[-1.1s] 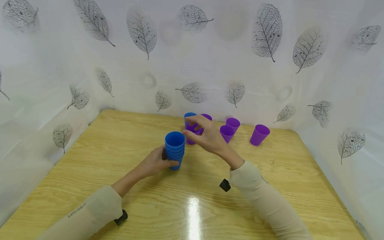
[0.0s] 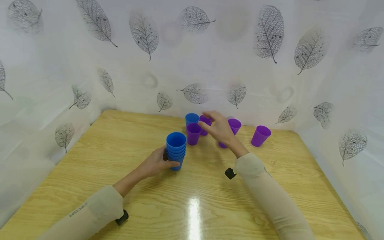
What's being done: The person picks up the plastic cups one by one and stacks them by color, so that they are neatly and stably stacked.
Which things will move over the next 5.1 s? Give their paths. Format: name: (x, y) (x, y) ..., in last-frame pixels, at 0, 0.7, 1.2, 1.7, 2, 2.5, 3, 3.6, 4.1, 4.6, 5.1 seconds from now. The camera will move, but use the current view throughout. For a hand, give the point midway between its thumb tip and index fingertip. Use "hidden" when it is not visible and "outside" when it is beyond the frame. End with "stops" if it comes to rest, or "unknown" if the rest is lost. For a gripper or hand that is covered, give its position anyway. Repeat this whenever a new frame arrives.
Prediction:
blue plastic cup: (192, 120) (192, 120) (192, 120) (191, 119) (191, 119) (190, 113) (193, 109) (199, 119) (208, 131) (207, 141) (198, 138)
right hand: (201, 118) (196, 116) (191, 115) (189, 116) (189, 116) (188, 107) (192, 102) (196, 111) (205, 124) (202, 133) (193, 130)

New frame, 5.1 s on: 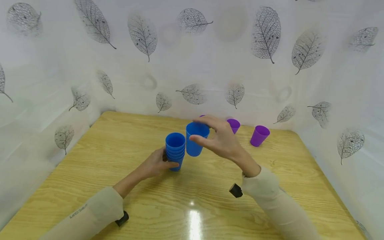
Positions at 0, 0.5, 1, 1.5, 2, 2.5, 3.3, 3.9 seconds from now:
blue plastic cup: (196, 138) (181, 129) (176, 128) (177, 130) (174, 137) stops
right hand: (192, 130) (176, 120) (171, 120) (172, 124) (175, 126) (193, 132) (224, 145) (244, 150)

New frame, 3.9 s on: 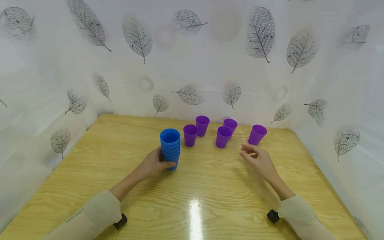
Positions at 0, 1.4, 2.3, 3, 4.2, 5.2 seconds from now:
stack of blue plastic cups: (171, 153) (157, 132) (146, 117) stops
blue plastic cup: (170, 137) (155, 117) (143, 103) stops
purple plastic cup: (257, 135) (256, 134) (257, 134) (256, 134) (254, 140) (247, 147)
left hand: (172, 155) (157, 135) (145, 120) (142, 123) (157, 139) (174, 135)
right hand: (242, 150) (259, 135) (256, 131) (255, 131) (252, 138) (246, 145)

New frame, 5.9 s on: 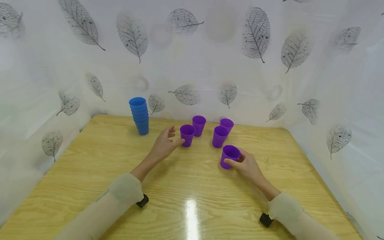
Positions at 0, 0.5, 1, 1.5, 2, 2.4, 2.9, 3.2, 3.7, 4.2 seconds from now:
purple plastic cup: (230, 157) (219, 165) (219, 165) (214, 169) stops
purple plastic cup: (187, 135) (187, 135) (187, 135) (188, 135) (187, 135) (185, 136) (185, 138) (189, 138) (194, 142) (202, 146)
right hand: (227, 156) (216, 165) (215, 165) (210, 170) stops

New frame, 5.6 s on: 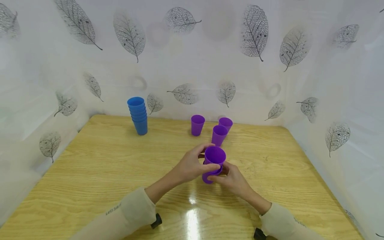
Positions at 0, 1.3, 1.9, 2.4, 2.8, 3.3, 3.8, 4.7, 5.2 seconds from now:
purple plastic cup: (197, 125) (197, 125) (197, 125) (197, 125) (197, 125) (198, 124) (195, 125) (187, 129) (192, 136)
left hand: (217, 156) (206, 153) (192, 131) (190, 119) (193, 119) (197, 119) (194, 120) (189, 123) (194, 130)

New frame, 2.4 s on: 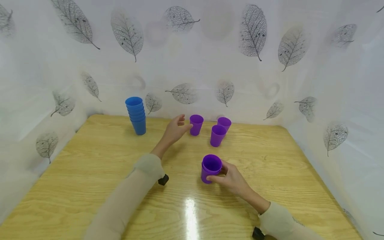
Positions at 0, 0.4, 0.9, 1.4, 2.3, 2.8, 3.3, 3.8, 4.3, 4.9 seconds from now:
purple plastic cup: (196, 125) (196, 125) (196, 124) (194, 125) (185, 129) (191, 136) (204, 140) (212, 145) (212, 150) (212, 152)
left hand: (188, 119) (191, 119) (195, 119) (193, 120) (187, 123) (193, 130) (206, 135) (214, 139) (216, 145) (215, 149)

